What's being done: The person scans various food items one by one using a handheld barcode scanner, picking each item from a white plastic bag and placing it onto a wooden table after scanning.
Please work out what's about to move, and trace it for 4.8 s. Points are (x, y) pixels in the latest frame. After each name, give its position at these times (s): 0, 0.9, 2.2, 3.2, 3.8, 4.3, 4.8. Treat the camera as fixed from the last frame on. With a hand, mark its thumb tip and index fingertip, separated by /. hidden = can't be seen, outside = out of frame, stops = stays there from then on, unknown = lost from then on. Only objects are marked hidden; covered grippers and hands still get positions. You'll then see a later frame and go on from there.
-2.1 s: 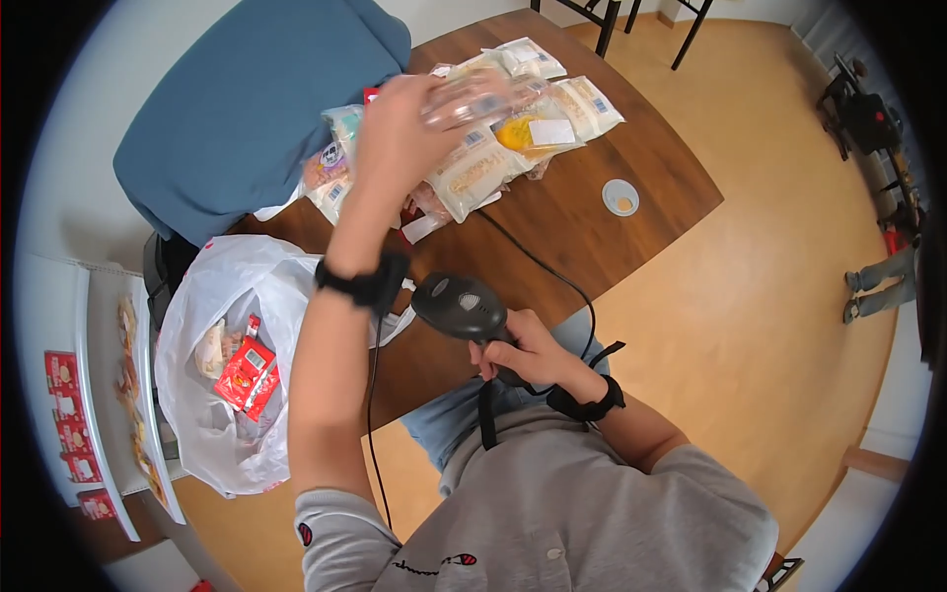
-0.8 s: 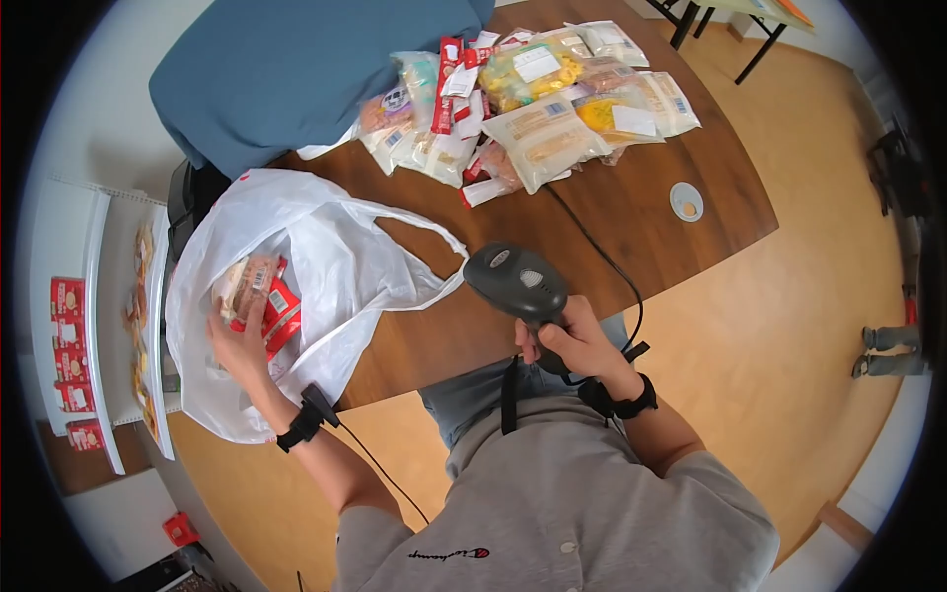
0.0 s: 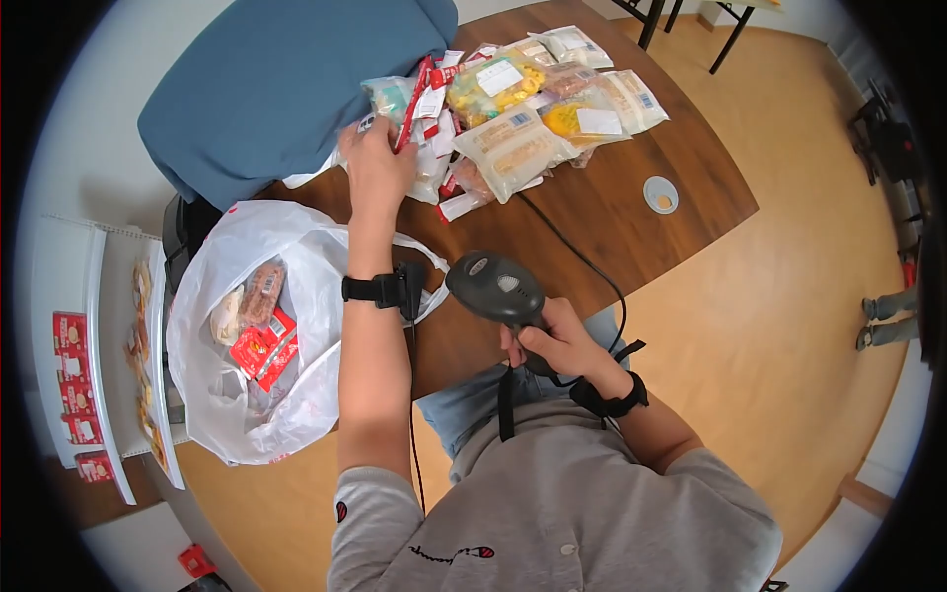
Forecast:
red and white stick sachet: (414, 104) (425, 267) (297, 288) stops
red and white stick sachet: hidden hidden (436, 92) (381, 167) (425, 277) (265, 334) (297, 345)
left hand: (415, 145)/(388, 133) (380, 297)/(380, 296) (232, 365)/(224, 351) (343, 207)/(341, 211) (385, 310)/(380, 315) (255, 360)/(256, 361) (391, 186)/(374, 173)

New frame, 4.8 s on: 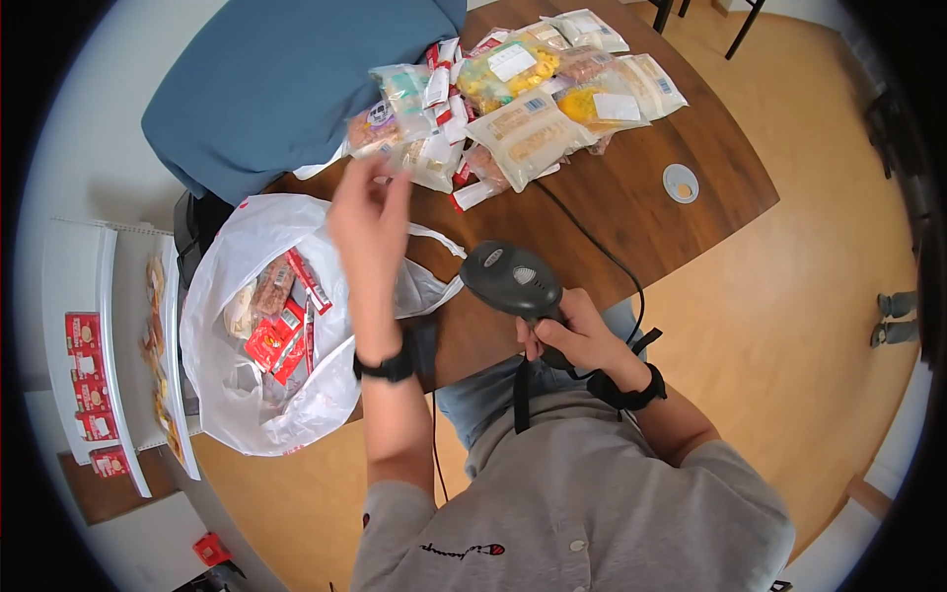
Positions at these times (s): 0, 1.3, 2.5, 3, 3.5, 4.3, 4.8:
red and white stick sachet: (438, 74) (419, 279) (298, 335) stops
orange snack packet with teal and white label: (404, 98) (404, 98) (402, 96) (403, 181) (407, 189) (440, 253) (309, 348)
left hand: (402, 176)/(385, 163) (376, 321)/(366, 313) (396, 123)/(383, 133) (388, 228)/(389, 221) (390, 211)/(349, 194) (402, 290)/(391, 299) (279, 364)/(273, 366)

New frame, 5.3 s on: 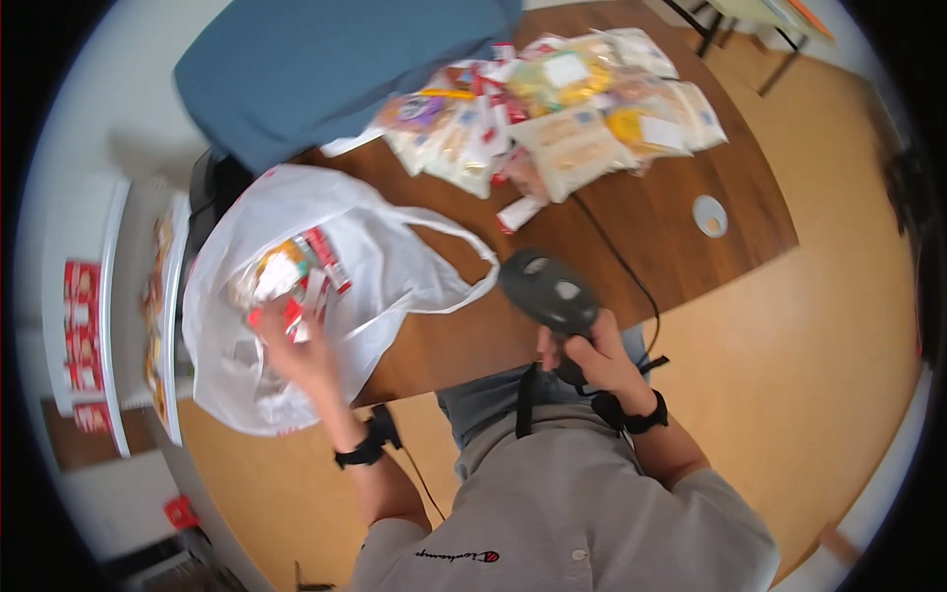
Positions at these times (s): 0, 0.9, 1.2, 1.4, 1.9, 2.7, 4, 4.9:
pale bread packet with blue barcode: (573, 148) (547, 150) (448, 222) (444, 263) (410, 292) (298, 314) stops
brown pastry packet with purple label: (413, 111) (413, 111) (413, 111) (413, 111) (413, 111) (413, 111) (430, 235) (431, 274)
left hand: (304, 304)/(280, 296) (546, 167)/(502, 123) (449, 254)/(403, 231) (446, 295)/(402, 270) (406, 325)/(358, 297) (379, 160)/(367, 139) (426, 249)/(443, 224) (431, 304)/(396, 262)
right hand: (558, 339)/(547, 339) (572, 339)/(548, 341) (575, 336)/(547, 339) (557, 346)/(540, 347) (571, 333)/(546, 330) (583, 321)/(548, 313) (583, 324)/(548, 303) (568, 334)/(542, 335)

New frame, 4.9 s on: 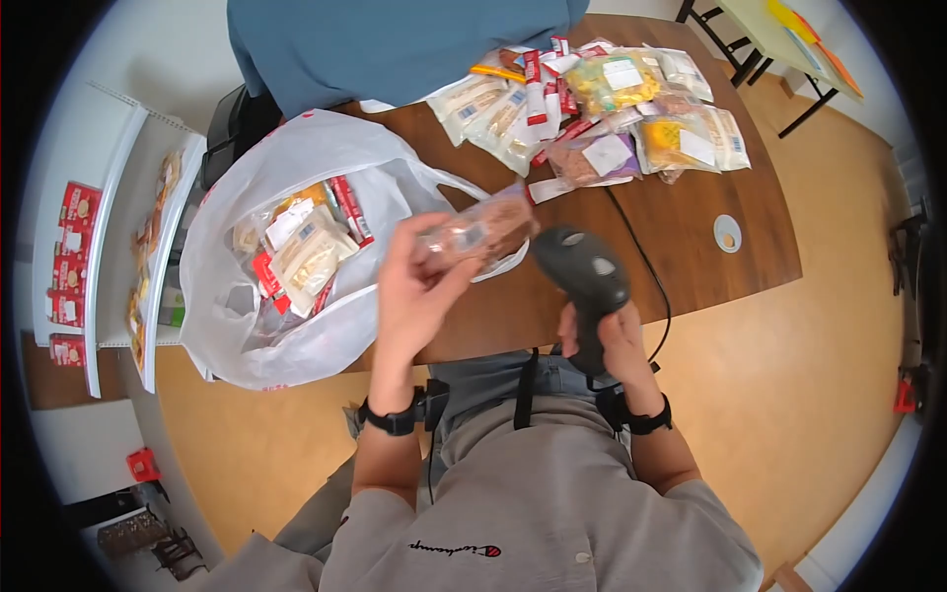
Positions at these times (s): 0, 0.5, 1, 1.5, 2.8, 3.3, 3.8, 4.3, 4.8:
black handheld barcode scanner: (584, 274) (601, 263) (602, 263) (610, 270) (600, 262) (599, 261) (603, 262) (583, 275) (597, 262)
brown pastry packet with purple label: (476, 232) (279, 238) stops
yellow snack packet with teal and white label: (613, 80) (613, 80) (613, 80) (613, 80) (516, 188) (522, 202) (491, 214) (473, 237) (317, 273)
left hand: (466, 265)/(436, 217) (249, 258)/(221, 253) (466, 298)/(470, 290) (581, 208)/(614, 173) (488, 189)/(470, 177) (504, 223)/(491, 203) (469, 232)/(476, 228) (457, 248)/(449, 257) (295, 299)/(296, 309)
right hand: (598, 313)/(567, 314) (634, 302)/(578, 279) (631, 301)/(580, 280) (629, 305)/(581, 284) (631, 301)/(576, 282) (630, 302)/(577, 284) (637, 306)/(579, 284) (625, 315)/(566, 297) (639, 285)/(577, 283)

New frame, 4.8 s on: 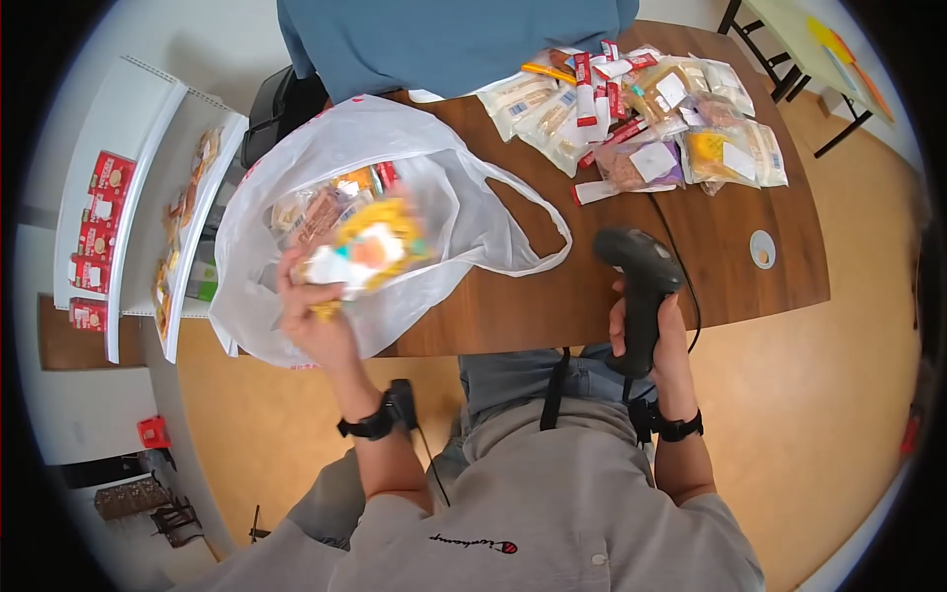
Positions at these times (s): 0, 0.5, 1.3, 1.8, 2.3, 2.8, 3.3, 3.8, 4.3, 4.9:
black handheld barcode scanner: (639, 266) (645, 262) (645, 263) (645, 258) (642, 258) (647, 258) (648, 259) (635, 261) (620, 267) (636, 263)
yellow snack packet with teal and white label: (364, 253) (292, 221) stops
red and white stick sachet: hidden hidden hidden hidden hidden (603, 69) (562, 170) (536, 217) (532, 242) (297, 215)
left hand: (335, 279)/(336, 289) (300, 257)/(282, 243) (228, 285)/(223, 283) (193, 289)/(192, 271) (384, 195)/(375, 168) (615, 72)/(596, 59) (524, 162)/(530, 158) (504, 234)/(503, 223) (490, 255)/(488, 244) (322, 198)/(308, 188)
right hand: (679, 292)/(617, 285) (685, 292)/(623, 280) (684, 290)/(621, 276) (684, 288)/(619, 276) (679, 290)/(615, 280) (681, 289)/(620, 279) (684, 288)/(619, 277) (666, 293)/(613, 282) (642, 308)/(602, 286) (665, 295)/(617, 280)

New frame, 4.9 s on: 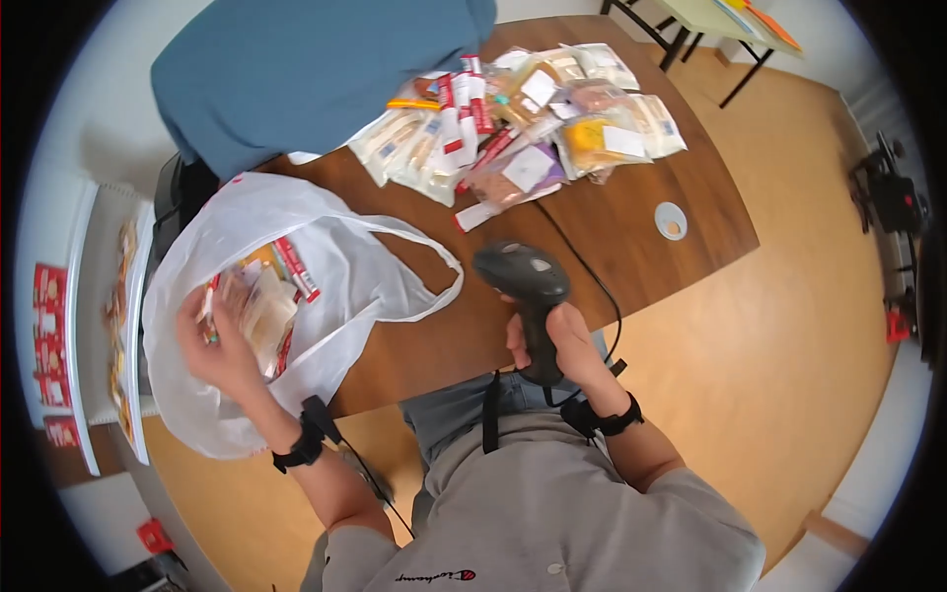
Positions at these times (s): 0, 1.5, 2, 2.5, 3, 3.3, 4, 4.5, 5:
red and white stick sachet: (448, 114) (381, 279) (311, 296) (243, 312) (243, 312) (243, 312) (243, 312) (243, 312) hidden
red and white stick sachet: (465, 115) (465, 115) (465, 115) (470, 117) (436, 108) (382, 203) (384, 284) (267, 268) (267, 268)
left hand: (221, 290)/(207, 283) (332, 311)/(336, 311) (267, 261)/(262, 250) (461, 89)/(446, 91) (448, 98)/(426, 91) (353, 200)/(352, 200) (353, 297)/(351, 298) (299, 278)/(289, 270) (479, 105)/(456, 100)
right hand: (559, 305)/(511, 300) (547, 316)/(496, 308) (554, 313)/(497, 304) (553, 314)/(505, 307) (557, 312)/(506, 307) (564, 303)/(505, 300) (541, 314)/(495, 308) (545, 314)/(496, 307) (550, 315)/(501, 307)

